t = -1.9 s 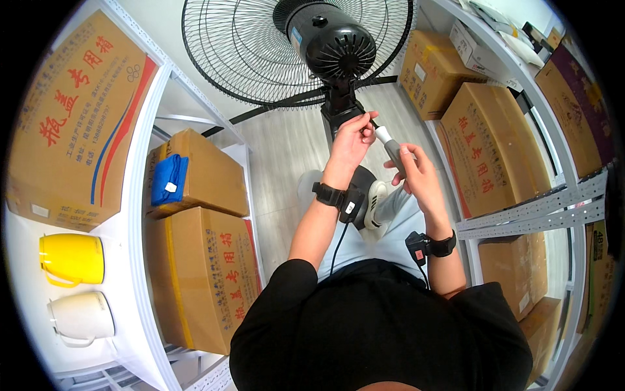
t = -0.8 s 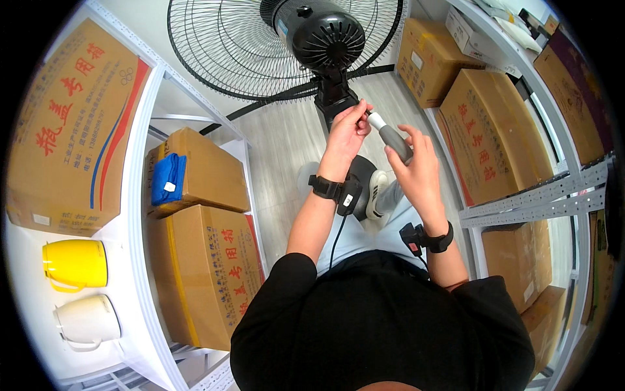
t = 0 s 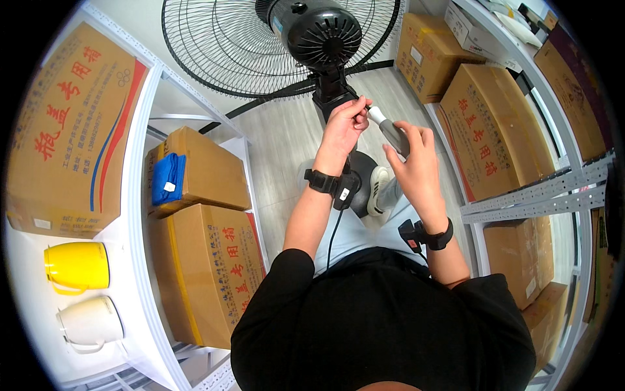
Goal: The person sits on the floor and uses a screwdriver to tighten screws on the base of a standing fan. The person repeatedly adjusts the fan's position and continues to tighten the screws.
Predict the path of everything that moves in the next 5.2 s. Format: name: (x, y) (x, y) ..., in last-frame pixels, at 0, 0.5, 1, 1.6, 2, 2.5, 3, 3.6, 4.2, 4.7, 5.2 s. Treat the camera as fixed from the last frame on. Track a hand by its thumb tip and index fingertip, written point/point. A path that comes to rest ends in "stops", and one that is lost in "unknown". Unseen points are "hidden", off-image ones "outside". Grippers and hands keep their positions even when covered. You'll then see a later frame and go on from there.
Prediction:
gray and white screwdriver: (386, 126) (383, 127) (383, 128) (382, 128) (382, 127) (383, 127) (381, 125) (403, 150) (391, 176) (394, 176) (398, 177)
left hand: (359, 97)/(369, 103) (356, 98)/(367, 102) (358, 100)/(368, 102) (357, 101)/(366, 102) (357, 102)/(365, 103) (352, 104)/(363, 105) (357, 126)/(364, 119) (350, 137)/(355, 142) (348, 151)/(352, 148) (349, 151)/(353, 149) (350, 157)/(353, 158)
right hand: (392, 138)/(403, 120) (388, 141)/(402, 124) (389, 141)/(401, 127) (385, 139)/(396, 123) (384, 140)/(392, 129) (385, 137)/(392, 125) (383, 131)/(390, 121) (406, 157)/(408, 148) (395, 179)/(394, 173) (398, 180)/(398, 175) (403, 183)/(402, 172)

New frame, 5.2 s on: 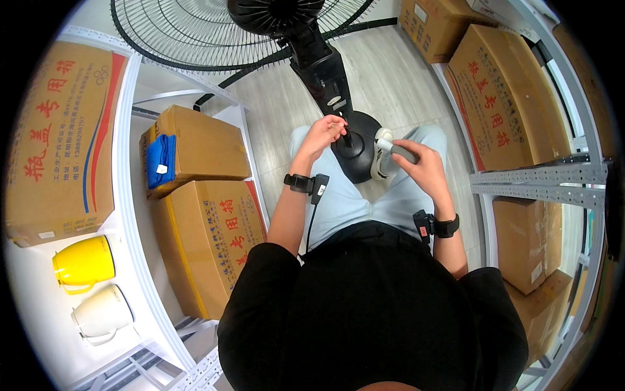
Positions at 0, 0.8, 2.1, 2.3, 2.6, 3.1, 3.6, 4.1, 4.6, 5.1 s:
gray and white screwdriver: (393, 149) (379, 152) (373, 145) stops
left hand: (342, 124)/(346, 124) (354, 118)/(354, 120) (359, 120)/(363, 123) stops
right hand: (398, 155)/(398, 142) (377, 159)/(381, 152) (377, 147)/(376, 148) stops

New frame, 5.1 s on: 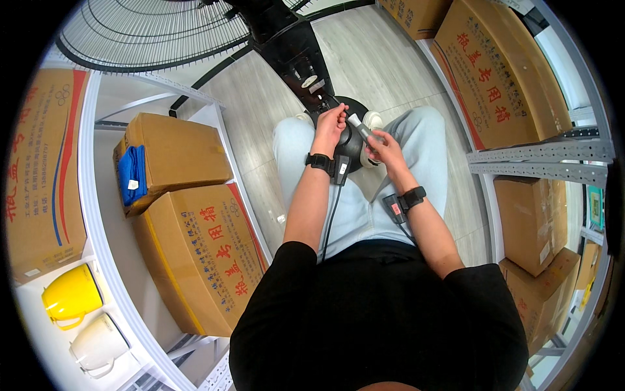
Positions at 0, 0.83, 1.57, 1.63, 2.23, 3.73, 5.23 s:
gray and white screwdriver: (360, 127) (359, 127) (361, 126) (361, 127) (360, 127) (375, 138) (381, 142)
left hand: (342, 104)/(347, 107) (341, 103)/(343, 107) (330, 102)/(342, 106) (328, 103)/(341, 106) (333, 111)/(336, 107) (338, 113)/(337, 105) (343, 110)/(340, 109)
right hand: (372, 134)/(370, 135) (371, 134)/(368, 136) (371, 133)/(369, 134) (373, 132)/(369, 134) (365, 138)/(368, 134) (380, 145)/(377, 145) (386, 152)/(390, 141)

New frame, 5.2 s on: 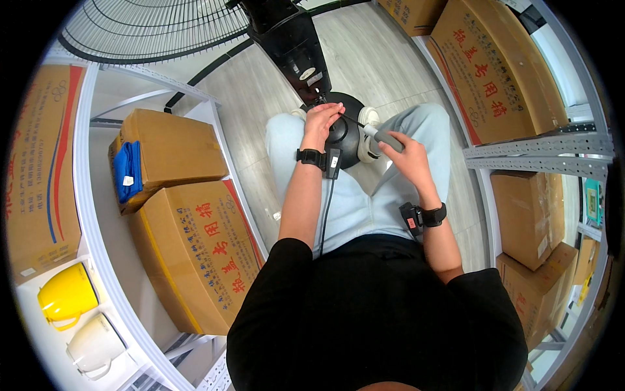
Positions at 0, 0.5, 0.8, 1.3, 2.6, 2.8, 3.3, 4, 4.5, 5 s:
gray and white screwdriver: (379, 135) (386, 126) (379, 119) (371, 112) (365, 110) stops
left hand: (340, 104)/(337, 104) (321, 81)/(340, 85) (331, 81)/(340, 76) (333, 81)/(341, 75) (341, 83)/(350, 80) stops
right hand: (384, 145)/(388, 135) (392, 137)/(391, 130) (383, 128)/(384, 123) (376, 120)/(375, 118) (380, 115)/(374, 117) (378, 117)/(379, 114) (381, 115)/(377, 113) (379, 115)/(379, 110) (385, 112)/(378, 114) (380, 115)/(378, 114)

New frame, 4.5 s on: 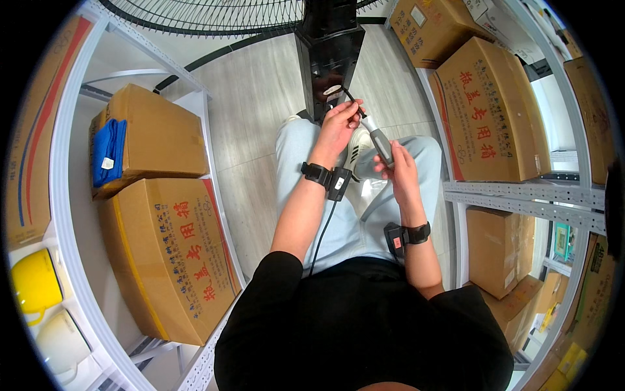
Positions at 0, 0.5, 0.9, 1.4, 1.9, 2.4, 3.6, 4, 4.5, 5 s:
gray and white screwdriver: (375, 133) (375, 133) (376, 132) (384, 145) (376, 156) (371, 158) (374, 158) (360, 157) (353, 154) (350, 148)
left hand: (354, 105)/(361, 103) (353, 105)/(360, 102) (352, 104)/(360, 103) (343, 114)/(349, 109) (329, 119)/(334, 110) (323, 119)/(326, 115) (324, 113)/(329, 112) (316, 108)/(323, 106) (319, 107)/(326, 105) (327, 113)/(334, 108)
right hand: (393, 143)/(383, 143) (388, 145)/(383, 143) (386, 140)/(386, 136) (389, 154)/(389, 147) (381, 166)/(382, 157) (378, 169)/(378, 159) (380, 172)/(384, 157) (365, 169)/(367, 159) (358, 165)/(358, 158) (361, 154)/(353, 153)

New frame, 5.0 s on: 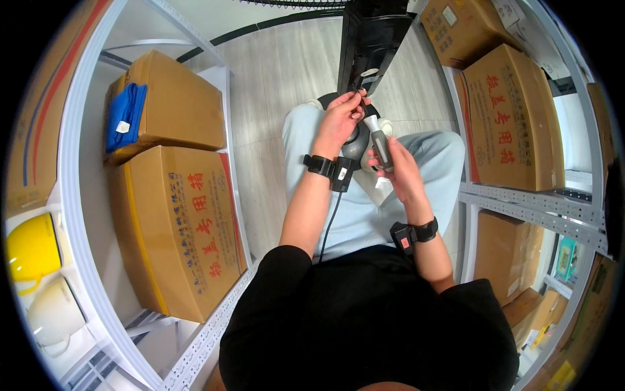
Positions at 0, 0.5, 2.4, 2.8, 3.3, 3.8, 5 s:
right hand: (388, 140)/(379, 139) (387, 140)/(380, 140) (393, 142)/(383, 142) (386, 143)/(383, 138) (388, 139)/(385, 137) stops

